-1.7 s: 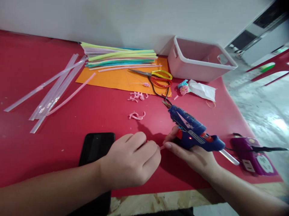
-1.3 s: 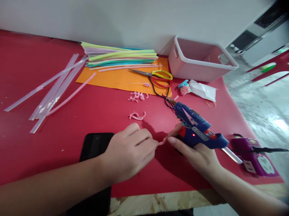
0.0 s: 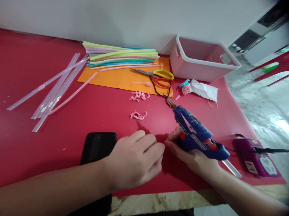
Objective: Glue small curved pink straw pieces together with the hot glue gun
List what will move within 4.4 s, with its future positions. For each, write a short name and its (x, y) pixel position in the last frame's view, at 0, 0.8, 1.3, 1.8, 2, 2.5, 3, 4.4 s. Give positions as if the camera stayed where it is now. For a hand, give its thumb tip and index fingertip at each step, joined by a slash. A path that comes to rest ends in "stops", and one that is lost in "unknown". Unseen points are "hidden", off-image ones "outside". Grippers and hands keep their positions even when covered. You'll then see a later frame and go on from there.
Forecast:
blue hot glue gun: (197, 133) (192, 143) (189, 150) (188, 148) (187, 149) (185, 148) (189, 152) (190, 152)
small curved pink straw piece: (164, 143) (164, 138) (152, 119) (152, 119) (152, 119) (151, 119) (153, 121) (154, 124)
left hand: (158, 153)/(159, 151) (161, 144)/(157, 150) (148, 127)/(143, 135) (146, 128)/(142, 136) (146, 127)/(142, 135) (145, 127)/(143, 135) (147, 128)/(143, 137) (148, 131)/(145, 140)

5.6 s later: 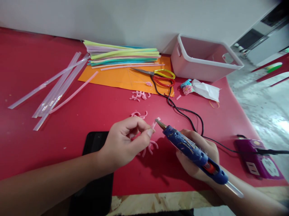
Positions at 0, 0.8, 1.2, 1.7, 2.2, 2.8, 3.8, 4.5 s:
blue hot glue gun: (192, 151) (194, 153) (191, 154) (194, 152) (197, 157) (196, 157) (191, 153) (192, 155)
left hand: (149, 131)/(147, 139) (150, 130)/(147, 140) (146, 130)/(145, 141) (151, 131)/(149, 139) (156, 132)/(151, 138) (151, 130)/(144, 136) (154, 132)/(148, 136) (152, 132)/(147, 137)

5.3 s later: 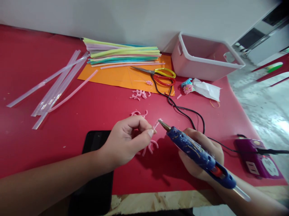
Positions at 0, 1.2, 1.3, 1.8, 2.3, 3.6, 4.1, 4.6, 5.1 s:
blue hot glue gun: (197, 154) (198, 153) (197, 152) (196, 152) (195, 153) hidden (221, 134) (219, 136) (218, 137)
small curved pink straw piece: (157, 124) (157, 124) (156, 124) (156, 125) (157, 124) (159, 125) (173, 148) (172, 149) (172, 151)
left hand: (153, 132)/(147, 139) (154, 129)/(149, 138) (154, 130)/(149, 138) (156, 130)/(149, 139) (155, 131)/(149, 138) (155, 133)/(152, 140) (159, 149)/(166, 152) (161, 151)/(166, 152) (160, 152)/(165, 154)

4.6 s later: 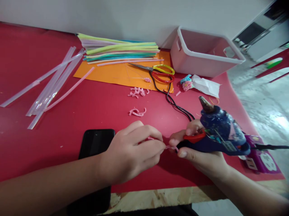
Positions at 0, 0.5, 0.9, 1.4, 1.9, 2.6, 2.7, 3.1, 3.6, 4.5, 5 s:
blue hot glue gun: (219, 133) (217, 134) (216, 129) (209, 127) (209, 126) (203, 123) (200, 124) (197, 124) (202, 120) (212, 120) (203, 124)
small curved pink straw piece: (171, 147) (170, 148) (173, 154) (170, 148) (168, 148) (170, 151) (171, 152) (171, 156) (135, 108) stops
small curved pink straw piece: (154, 140) (154, 140) (154, 140) (154, 140) (154, 140) (154, 140) (154, 140) (154, 140) (154, 140) (154, 142) (169, 136)
left hand: (159, 149)/(164, 150) (159, 150)/(164, 152) (158, 154)/(163, 157) (158, 150)/(159, 153) (161, 149)/(168, 147) (169, 151)/(163, 153) (169, 152)/(164, 154) (168, 154)/(166, 159) (137, 106)/(139, 108) (153, 140)/(150, 141) (163, 134)/(159, 138)
right hand: (177, 152)/(189, 136) (175, 153)/(188, 138) (184, 158)/(189, 138) (177, 153)/(183, 139) (175, 149)/(181, 137) (176, 148)/(180, 135) (176, 150)/(180, 135) (176, 152)/(178, 137) (177, 133)/(177, 130) (179, 128)/(182, 126) (173, 137)/(175, 134)

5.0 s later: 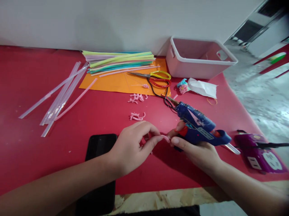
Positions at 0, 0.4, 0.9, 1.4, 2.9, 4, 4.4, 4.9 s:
blue hot glue gun: (198, 125) (196, 123) (191, 122) (187, 141) (182, 145) (185, 144) (185, 145) (190, 148)
small curved pink straw piece: (165, 138) (164, 137) (163, 135) (147, 118) stops
left hand: (161, 136)/(158, 141) (158, 138)/(159, 140) (156, 137)/(156, 143) (143, 124)/(140, 132) (143, 126)/(139, 134) stops
right hand: (171, 139)/(173, 136) (170, 138)/(174, 132) (170, 134)/(172, 130) (178, 145)/(176, 141) (177, 152)/(178, 148) (178, 150)/(181, 149) (178, 150)/(178, 146) (180, 151)/(178, 147)

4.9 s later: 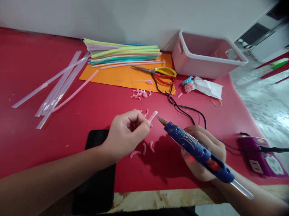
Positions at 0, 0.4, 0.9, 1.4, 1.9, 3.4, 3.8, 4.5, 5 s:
blue hot glue gun: (195, 149) (193, 148) (194, 147) (193, 148) (195, 148) (199, 150) (203, 149) (200, 149) (197, 146)
small curved pink straw piece: (153, 116) (154, 118) (154, 119) (155, 119) (155, 118) (159, 121) (158, 120) stops
left hand: (148, 124)/(144, 132) (147, 127)/(144, 134) (148, 128)/(146, 134) (147, 128)/(147, 133) (149, 127)/(147, 133) (152, 129)/(150, 136) (151, 130)/(149, 134) (150, 130)/(148, 134) (149, 128)/(147, 133)

